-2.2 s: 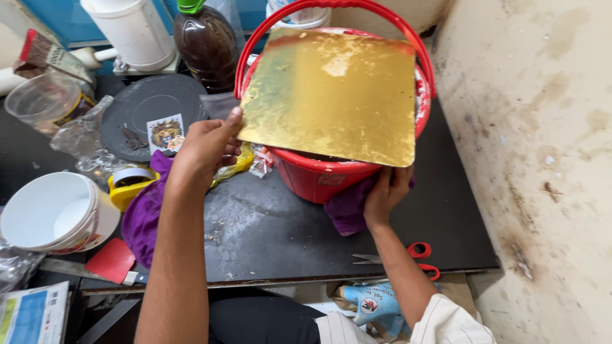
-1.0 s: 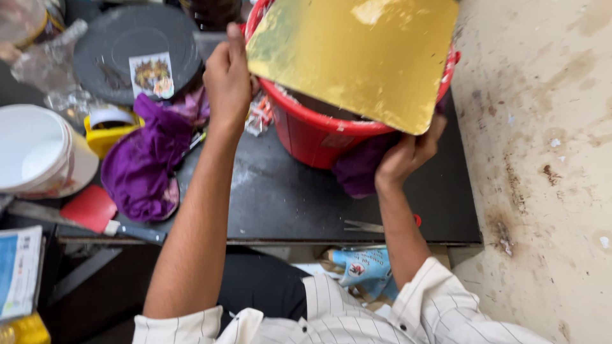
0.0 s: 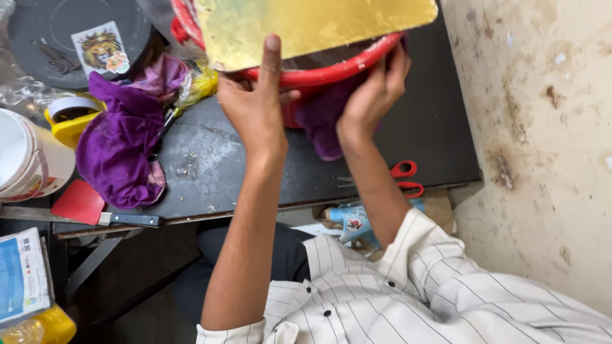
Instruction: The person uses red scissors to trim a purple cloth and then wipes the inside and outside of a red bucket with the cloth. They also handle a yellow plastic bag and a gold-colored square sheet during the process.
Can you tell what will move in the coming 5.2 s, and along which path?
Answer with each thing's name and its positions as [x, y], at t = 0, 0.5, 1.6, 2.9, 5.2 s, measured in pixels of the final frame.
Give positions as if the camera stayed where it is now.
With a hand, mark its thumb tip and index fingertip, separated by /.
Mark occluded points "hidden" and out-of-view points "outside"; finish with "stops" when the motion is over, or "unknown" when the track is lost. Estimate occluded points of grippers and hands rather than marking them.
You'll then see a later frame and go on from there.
red plastic bucket: [306, 78] [303, 72] [302, 83] [328, 81] hidden
gold square sheet: [311, 21] [312, 2] outside outside hidden
small purple cloth: [325, 119] [305, 116] [337, 107] [344, 137] [310, 140]
right hand: [374, 68]/[379, 52] [351, 89]/[357, 74] [356, 93]/[364, 80] [364, 83]/[359, 74] [291, 148]/[297, 125]

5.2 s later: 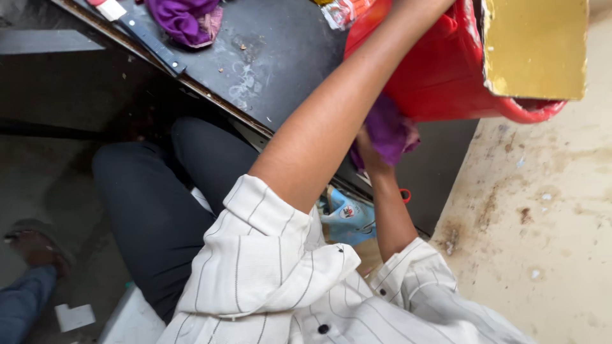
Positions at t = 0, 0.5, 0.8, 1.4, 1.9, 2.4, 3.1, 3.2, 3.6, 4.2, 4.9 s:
red plastic bucket: hidden hidden hidden [429, 74] [453, 95] [459, 103] [445, 90] [440, 92] [468, 87] [430, 65] [443, 71]
gold square sheet: hidden hidden hidden [486, 63] [490, 16] [491, 9] [465, 4] outside outside [454, 39] [490, 37]
small purple cloth: [387, 129] [384, 133] [445, 115] [433, 133] [431, 136] [425, 133] [402, 141] [407, 145] [414, 143] [411, 121] [405, 121]
right hand: [363, 123]/[387, 108] [336, 101]/[345, 93] [401, 74]/[409, 70] [427, 116]/[440, 106] [405, 117]/[408, 109] [403, 107]/[409, 88] [411, 128]/[416, 125] [418, 127]/[423, 124] [435, 121]/[438, 123] [425, 110]/[429, 110] [392, 100]/[395, 98]

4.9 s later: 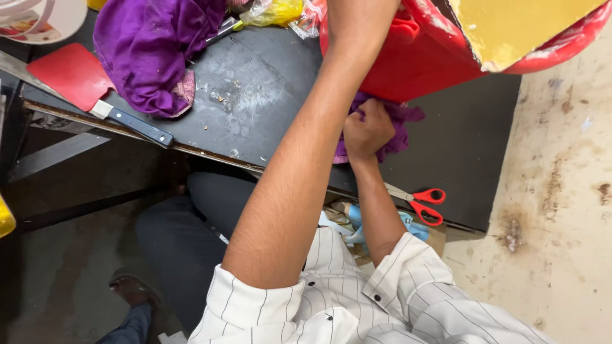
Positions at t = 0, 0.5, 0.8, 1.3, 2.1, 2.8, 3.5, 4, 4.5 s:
red plastic bucket: [403, 67] [413, 68] [439, 77] [417, 88] [418, 83] [432, 83] [423, 95] [425, 94] [425, 77]
gold square sheet: [431, 14] [460, 2] outside [477, 52] [438, 12] [480, 52] [421, 15] [411, 23] [436, 33]
small purple cloth: [384, 126] [352, 149] [385, 151] [382, 155] [365, 156] [394, 149] [383, 155] [383, 155] [394, 146]
right hand: [364, 109]/[365, 107] [359, 119]/[369, 121] [411, 112]/[420, 122] [414, 103]/[433, 112] [372, 118]/[382, 126] [357, 125]/[368, 120] [370, 132]/[379, 130] [365, 130]/[375, 134] [406, 100]/[421, 109]

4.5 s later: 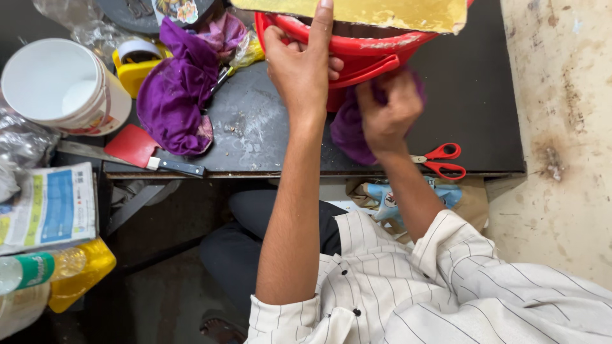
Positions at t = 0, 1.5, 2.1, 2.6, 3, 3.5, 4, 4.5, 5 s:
red plastic bucket: [359, 55] [393, 44] [401, 44] [331, 59] [331, 69] [384, 46] [365, 26] [393, 43] [393, 43]
gold square sheet: [373, 10] outside outside outside outside outside stops
small purple cloth: [363, 124] [344, 124] [363, 121] [346, 125] [356, 125] [463, 92] [402, 118] [313, 99] [314, 113]
left hand: [324, 7]/[305, 29] outside/[293, 26] [313, 2]/[298, 25] outside/[217, 17] outside [329, 35]/[323, 46] [327, 42]/[319, 49] [263, 95]/[262, 100] [270, 115]/[285, 119]
right hand: [361, 79]/[377, 84] [382, 73]/[387, 79] [419, 28]/[418, 29] [389, 75]/[387, 79] [415, 58]/[424, 57] [534, 18]/outside [432, 58]/[408, 53] [288, 58]/[287, 45] [283, 116]/[285, 84]

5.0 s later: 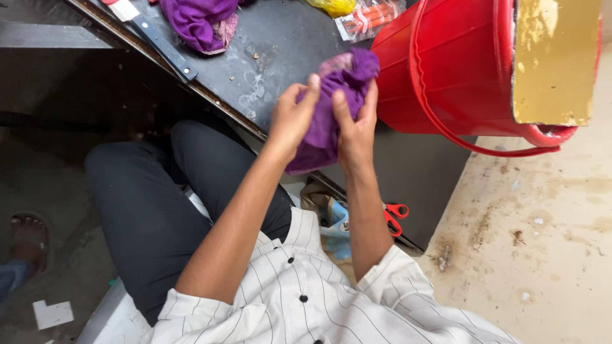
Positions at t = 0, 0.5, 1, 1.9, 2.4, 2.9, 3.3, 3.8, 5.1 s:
red plastic bucket: [469, 72] [469, 72] [469, 72] [469, 72] [469, 72] [469, 72] [469, 72] [503, 64] [456, 110]
small purple cloth: [330, 110] [377, 139] [342, 124] [344, 130] [354, 133] [381, 150] [359, 138] [359, 142] [368, 144]
left hand: [318, 81]/[317, 95] [308, 89]/[308, 96] [320, 118]/[312, 113] [320, 142]/[304, 119] [329, 155]/[335, 127] [393, 41]/[390, 24] [403, 40]/[399, 27] [436, 36]/[435, 37] [382, 91]/[380, 86]
right hand: [342, 93]/[361, 68] [427, 128]/[443, 119] [380, 136]/[395, 124] [473, 152]/[460, 146] [353, 159]/[369, 135] [399, 155]/[418, 148] [360, 148]/[378, 133] [358, 150]/[379, 135] [356, 157]/[379, 144]

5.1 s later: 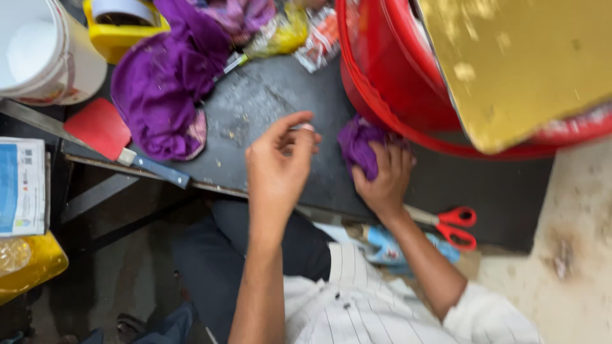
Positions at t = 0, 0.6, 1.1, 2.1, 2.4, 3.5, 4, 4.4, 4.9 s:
red plastic bucket: [421, 86] [421, 86] [440, 104] [568, 11] stops
gold square sheet: [526, 53] [526, 53] [526, 53] [526, 53] [526, 53] [526, 53] [526, 53] outside [321, 100]
small purple cloth: [365, 145] [376, 158] stops
left hand: [310, 126]/[311, 116] [308, 185]/[301, 171] [297, 188]/[286, 174] [286, 180]/[284, 171] [283, 178]/[282, 171] [285, 183]/[284, 174] [285, 179]/[282, 169] [287, 189]/[286, 181] [287, 187]/[286, 179]
right hand: [358, 165]/[373, 143] [422, 163]/[434, 150] [566, 95]/[533, 94] outside [604, 50]/[565, 34] outside outside outside [419, 139]/[445, 144]

